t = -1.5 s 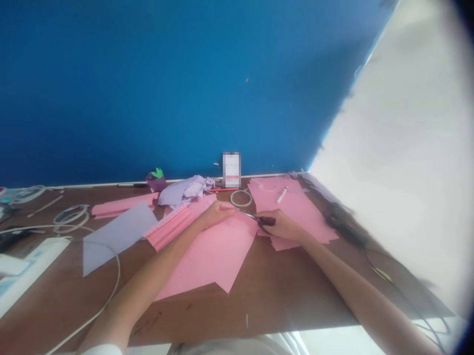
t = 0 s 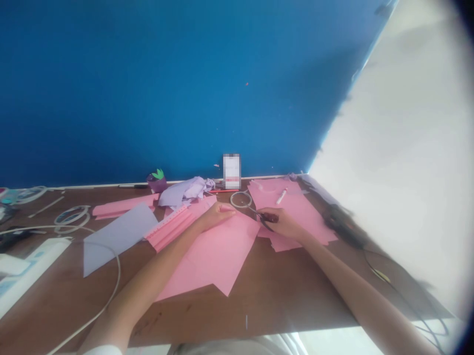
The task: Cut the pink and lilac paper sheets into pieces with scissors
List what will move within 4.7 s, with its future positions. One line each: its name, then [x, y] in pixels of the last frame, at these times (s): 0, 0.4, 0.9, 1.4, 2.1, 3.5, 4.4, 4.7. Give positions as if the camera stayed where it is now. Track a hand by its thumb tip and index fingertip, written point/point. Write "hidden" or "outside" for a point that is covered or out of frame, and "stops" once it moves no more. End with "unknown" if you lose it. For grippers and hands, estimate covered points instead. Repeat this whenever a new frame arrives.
dark-handled scissors: [261, 215] [259, 213] [255, 218] [253, 220] [255, 221] [248, 220] [246, 217] [250, 217]
pink paper sheet: [228, 248] [226, 252] [224, 255] [223, 255] stops
left hand: [236, 213]/[239, 213] [237, 218]/[240, 219] [238, 221]/[242, 222] stops
right hand: [263, 221]/[256, 215] [257, 219]/[254, 205] [255, 224]/[249, 207] [253, 228]/[247, 209] [255, 229]/[248, 207] [249, 227]/[244, 208] [248, 227]/[245, 205] [253, 227]/[246, 205]

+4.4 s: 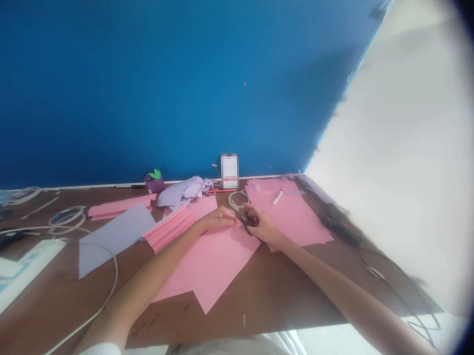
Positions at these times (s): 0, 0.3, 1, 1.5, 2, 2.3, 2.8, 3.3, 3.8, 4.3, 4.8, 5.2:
dark-handled scissors: [244, 217] [248, 216] [244, 221] [251, 208] [261, 214] [259, 219] stops
pink paper sheet: [221, 257] [220, 257] [220, 258] [219, 258] [227, 251] stops
left hand: [237, 223]/[238, 225] [238, 223]/[238, 225] [236, 223]/[242, 222] [235, 224]/[235, 227] [235, 213]/[236, 214] [233, 210]/[233, 212] [234, 210]/[234, 215] [234, 212]/[237, 212] [234, 213]/[236, 211] [235, 213]/[238, 212] stops
right hand: [246, 226]/[243, 205] [251, 226]/[244, 205] [250, 227]/[244, 201] [254, 217]/[252, 199] [261, 219]/[256, 213] [261, 226]/[255, 221] stops

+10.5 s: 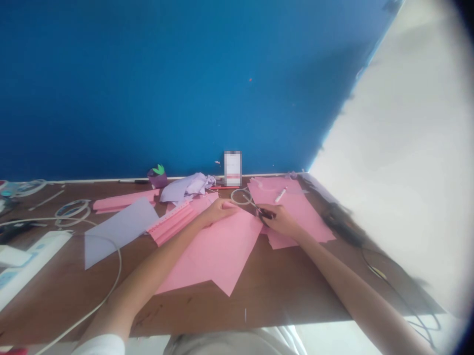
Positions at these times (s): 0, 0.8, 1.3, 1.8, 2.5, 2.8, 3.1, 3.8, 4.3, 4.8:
dark-handled scissors: [260, 211] [245, 208] [246, 196] [253, 190] [254, 192] [261, 193] [262, 187] [252, 198] [249, 203] [248, 202]
pink paper sheet: [230, 247] [230, 248] [233, 240] [236, 237] [234, 229] [234, 230] [235, 231] [233, 235] [232, 243] [234, 243]
left hand: [239, 210]/[241, 208] [236, 208]/[240, 208] [231, 200]/[234, 206] [237, 206]/[237, 203] [226, 195]/[230, 197] unknown
right hand: [265, 217]/[255, 210] [249, 215]/[244, 203] [243, 201]/[241, 192] [249, 193]/[249, 186] [258, 196]/[250, 190] [264, 198]/[256, 195] [260, 195]/[255, 187] [250, 206]/[247, 200] [249, 210]/[244, 204] [247, 209]/[242, 203]

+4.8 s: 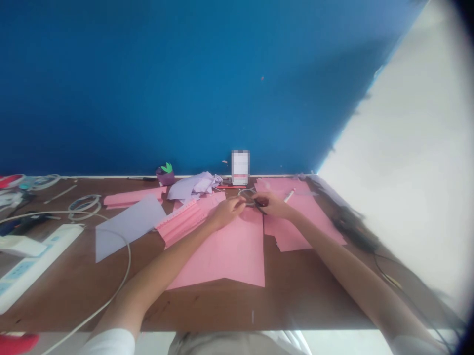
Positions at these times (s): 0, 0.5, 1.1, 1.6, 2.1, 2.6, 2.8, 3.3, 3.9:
dark-handled scissors: [256, 202] [264, 199] [266, 204] stops
right hand: [255, 209]/[250, 203] [272, 203]/[260, 200] [278, 206]/[268, 208] stops

